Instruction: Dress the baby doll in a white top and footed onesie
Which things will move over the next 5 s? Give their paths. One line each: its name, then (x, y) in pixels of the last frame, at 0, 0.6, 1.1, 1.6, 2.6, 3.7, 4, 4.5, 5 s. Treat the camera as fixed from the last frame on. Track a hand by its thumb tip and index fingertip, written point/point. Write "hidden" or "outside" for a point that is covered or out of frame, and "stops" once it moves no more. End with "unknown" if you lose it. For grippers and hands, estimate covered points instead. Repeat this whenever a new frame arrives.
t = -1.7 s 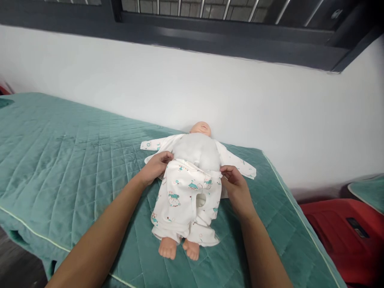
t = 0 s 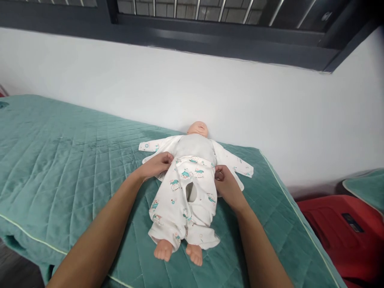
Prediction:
left hand: (175, 166)/(175, 164) (173, 164)/(172, 163) (173, 165)/(174, 163) (179, 157)/(181, 156) (174, 154)/(176, 152) (178, 142)/(177, 148) (178, 148)/(177, 150) (173, 157)/(176, 155) (176, 160)/(177, 155)
right hand: (210, 178)/(213, 171) (210, 175)/(212, 169) (206, 173)/(205, 165) (209, 168)/(206, 161) (215, 160)/(216, 160) (207, 152)/(212, 157) (210, 155)/(213, 157) (213, 165)/(213, 169) (210, 170)/(212, 171)

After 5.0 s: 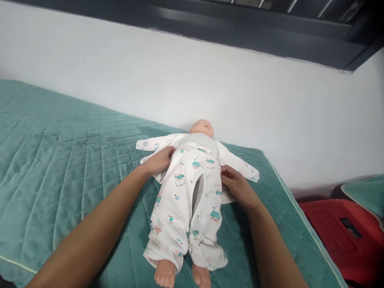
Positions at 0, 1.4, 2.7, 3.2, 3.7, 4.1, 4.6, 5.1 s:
left hand: (178, 162)/(180, 157) (188, 153)/(189, 150) unknown
right hand: (217, 175)/(218, 176) (217, 166)/(210, 160) (214, 168)/(209, 163) (218, 165)/(213, 160) (224, 157)/(221, 155) (220, 157)/(216, 154) (208, 144)/(214, 152) (212, 141)/(214, 146)

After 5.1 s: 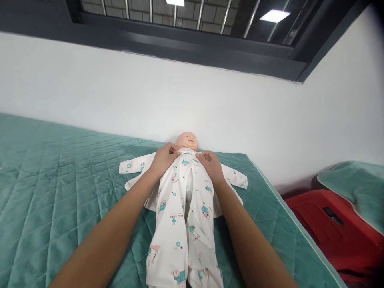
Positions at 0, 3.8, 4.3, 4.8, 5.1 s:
white patterned baby pants: (185, 216) (182, 224) (182, 225) (182, 223) (184, 220)
left hand: (180, 152)/(178, 152) (176, 169)/(175, 165) unknown
right hand: (198, 154)/(200, 157) (204, 180)/(199, 176) (201, 177)/(197, 174) (204, 178)/(202, 178) (206, 174)/(202, 171)

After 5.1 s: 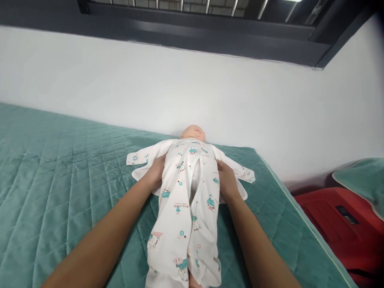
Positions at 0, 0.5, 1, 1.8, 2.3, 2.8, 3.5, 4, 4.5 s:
white patterned baby pants: (187, 208) (188, 207) (186, 207) (188, 201) (189, 200) (185, 204) (182, 211) (180, 211) (178, 216)
left hand: (178, 160)/(181, 161) (176, 146)/(178, 144) (181, 144)/(182, 148) (181, 141)/(178, 145) (182, 141)/(183, 140) (174, 151)/(179, 147) (154, 282)/(161, 263) (144, 279)/(150, 268) outside
right hand: (211, 166)/(206, 163) (211, 155)/(210, 154) (198, 147)/(202, 148) (199, 144)/(202, 152) (200, 142)/(202, 146) (210, 157)/(204, 151) (183, 281)/(180, 266) (171, 284)/(170, 265) outside

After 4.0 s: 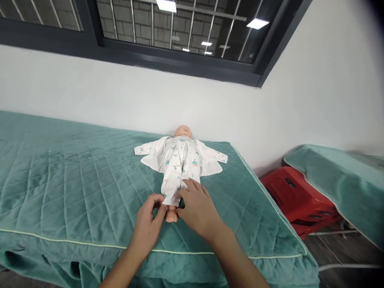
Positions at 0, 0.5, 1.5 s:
left hand: (165, 202)/(167, 201) (158, 215)/(161, 215) (187, 195)/(190, 194)
right hand: (179, 205)/(178, 199) (185, 213)/(178, 213) (205, 203)/(203, 204)

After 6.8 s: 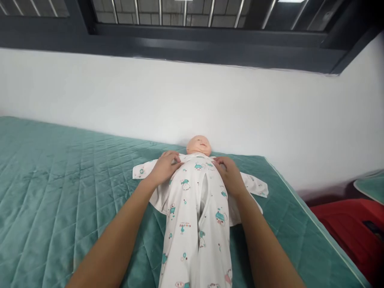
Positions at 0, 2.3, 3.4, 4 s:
left hand: (182, 162)/(180, 164) (169, 196)/(174, 183) outside outside
right hand: (214, 162)/(215, 165) (215, 209)/(219, 183) outside outside

